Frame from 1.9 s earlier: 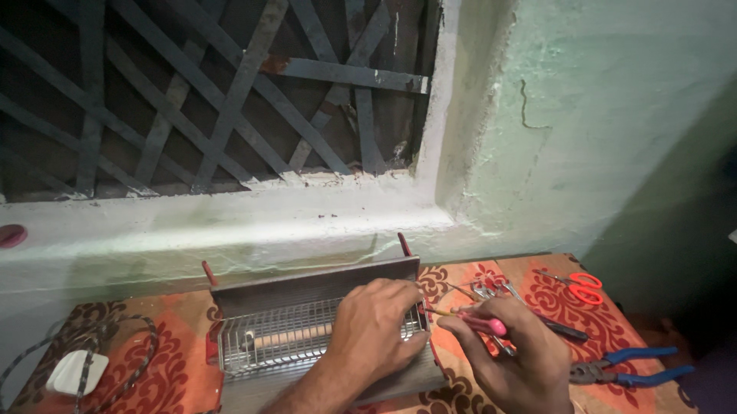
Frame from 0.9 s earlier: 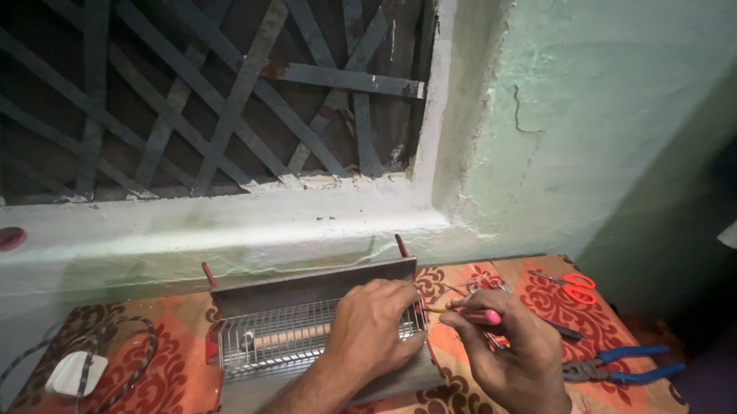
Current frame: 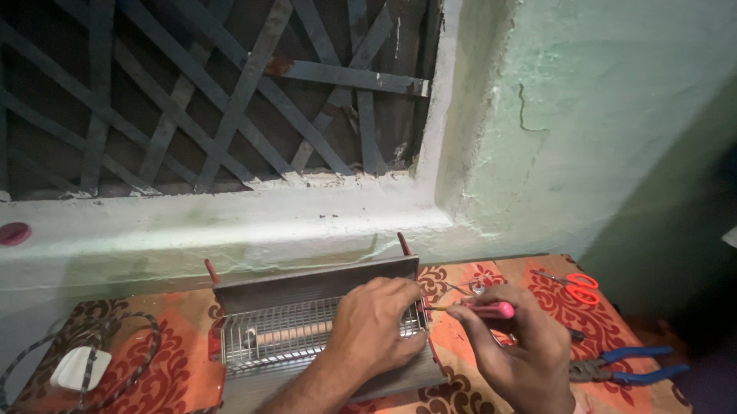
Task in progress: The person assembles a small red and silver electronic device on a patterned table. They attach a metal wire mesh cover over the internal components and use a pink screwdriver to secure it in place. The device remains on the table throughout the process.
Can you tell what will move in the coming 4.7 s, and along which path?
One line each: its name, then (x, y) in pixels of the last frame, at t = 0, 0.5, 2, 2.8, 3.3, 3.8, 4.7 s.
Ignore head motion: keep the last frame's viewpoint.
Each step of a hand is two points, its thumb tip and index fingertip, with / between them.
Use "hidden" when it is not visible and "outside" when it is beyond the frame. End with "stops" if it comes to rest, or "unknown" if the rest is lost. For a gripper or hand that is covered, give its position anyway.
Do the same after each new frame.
pink screwdriver: (477, 309) (471, 308) (482, 309) (490, 312) (493, 311) (494, 312) (508, 319)
left hand: (419, 334)/(415, 293) (424, 331)/(419, 291) (410, 336)/(403, 303) (405, 340)/(415, 294) stops
right hand: (459, 311)/(481, 298) (453, 312)/(476, 294) (469, 312)/(491, 297) (477, 308)/(500, 299) (483, 311)/(506, 300) (482, 310)/(506, 298) (498, 318)/(522, 306)

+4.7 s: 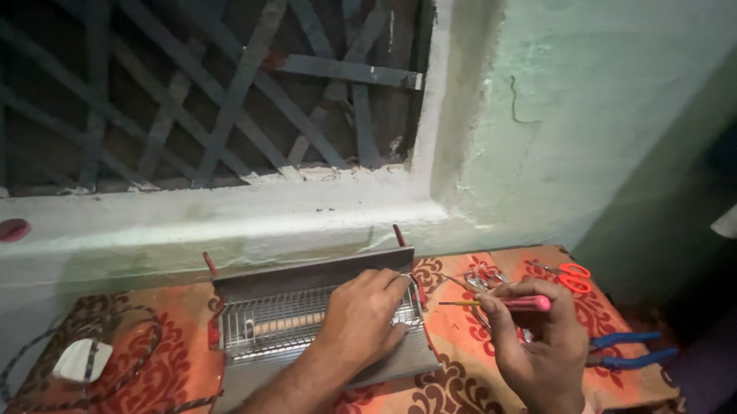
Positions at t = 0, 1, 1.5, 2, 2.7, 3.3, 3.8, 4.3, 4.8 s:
pink screwdriver: (500, 304) (515, 307) (511, 309) (509, 312) (507, 315) (505, 317) (499, 317) (493, 318) (478, 287)
right hand: (490, 303)/(513, 290) (508, 306)/(533, 288) (504, 309)/(530, 291) (503, 310)/(527, 292) (499, 314)/(523, 295) (497, 316)/(521, 298) (492, 317)/(516, 299) (485, 318)/(509, 300) (462, 288)/(462, 285)

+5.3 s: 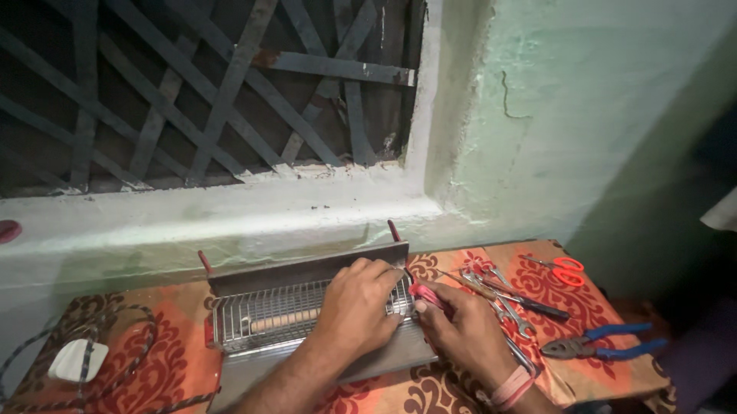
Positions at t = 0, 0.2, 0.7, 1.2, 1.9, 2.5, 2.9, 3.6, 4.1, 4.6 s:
pink screwdriver: (435, 300) (435, 300) (437, 304) (439, 311) (447, 329) (449, 335) (448, 337) (449, 335) (448, 336) (462, 325)
right hand: (421, 306)/(421, 292) (422, 306)/(420, 288) (433, 312)/(422, 284) (426, 312)/(421, 283) (439, 333)/(421, 306) (441, 338)/(422, 307) (441, 342)/(420, 310) (441, 340)/(421, 308) (440, 341)/(423, 308) (449, 324)/(446, 315)

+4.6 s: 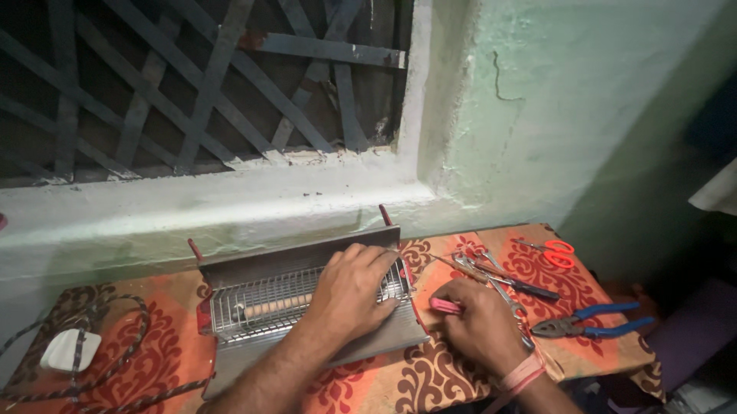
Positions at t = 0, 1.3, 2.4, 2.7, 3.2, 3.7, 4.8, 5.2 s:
pink screwdriver: (454, 308) (446, 306) (370, 262) (359, 255) (357, 259) stops
left hand: (392, 302)/(394, 254) (338, 319)/(338, 283) (233, 341)/(220, 284) (233, 339)/(220, 284) (225, 337)/(213, 290) (223, 338)/(214, 291) (213, 338)/(215, 289) (220, 339)/(214, 292)
right hand: (441, 308)/(438, 299) (419, 300)/(416, 260) (346, 292)/(338, 259) (313, 318)/(305, 260) (316, 319)/(307, 266) (314, 320)/(308, 268) (317, 320)/(311, 269) (319, 320)/(314, 268)

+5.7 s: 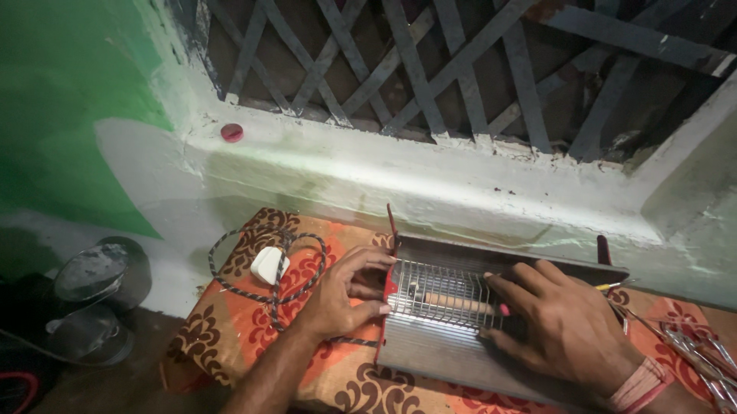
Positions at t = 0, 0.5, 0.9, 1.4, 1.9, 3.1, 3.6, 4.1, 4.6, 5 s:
pink screwdriver: (564, 296) (564, 299) (568, 302) (563, 302) (563, 303) (690, 375) (678, 370) (678, 365) (683, 378) (685, 376)
left hand: (386, 312)/(394, 262) (388, 303)/(395, 262) (389, 301)/(394, 264) (391, 305)/(394, 259) (398, 319)/(403, 266) (378, 309)/(390, 264) (380, 308)/(388, 259) (373, 301)/(386, 256) (383, 309)/(390, 258) (381, 310)/(390, 258)
right hand: (494, 337)/(495, 276) (490, 337)/(493, 275) (495, 340)/(494, 274) (488, 338)/(486, 274) (488, 340)/(484, 273) (639, 355)/(634, 306) (634, 356)/(628, 300) (629, 356)/(624, 305) (621, 367)/(623, 305) (620, 358)/(630, 306)

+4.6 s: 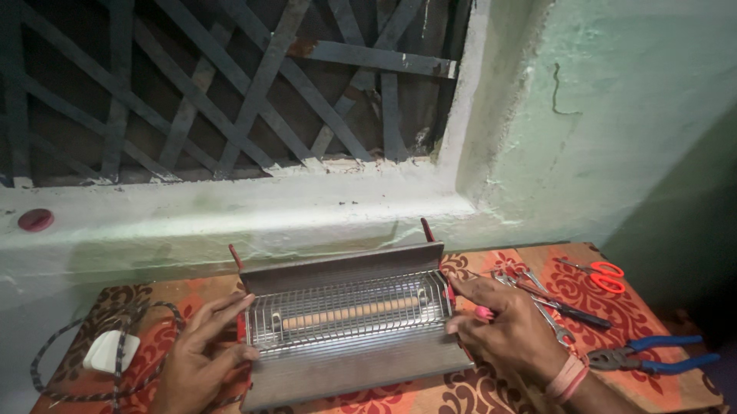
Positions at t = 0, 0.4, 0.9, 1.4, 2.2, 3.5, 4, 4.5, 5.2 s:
pink screwdriver: (492, 315) (492, 313) (492, 310) (491, 307) (495, 302) (499, 299) (501, 301) stops
left hand: (255, 350)/(253, 297) (255, 352)/(252, 297) (249, 344)/(257, 293) (256, 343)/(246, 306) (252, 343)/(251, 298) (258, 336)/(248, 328) (263, 337)/(250, 326) (256, 338)/(246, 324) (254, 340)/(245, 322)

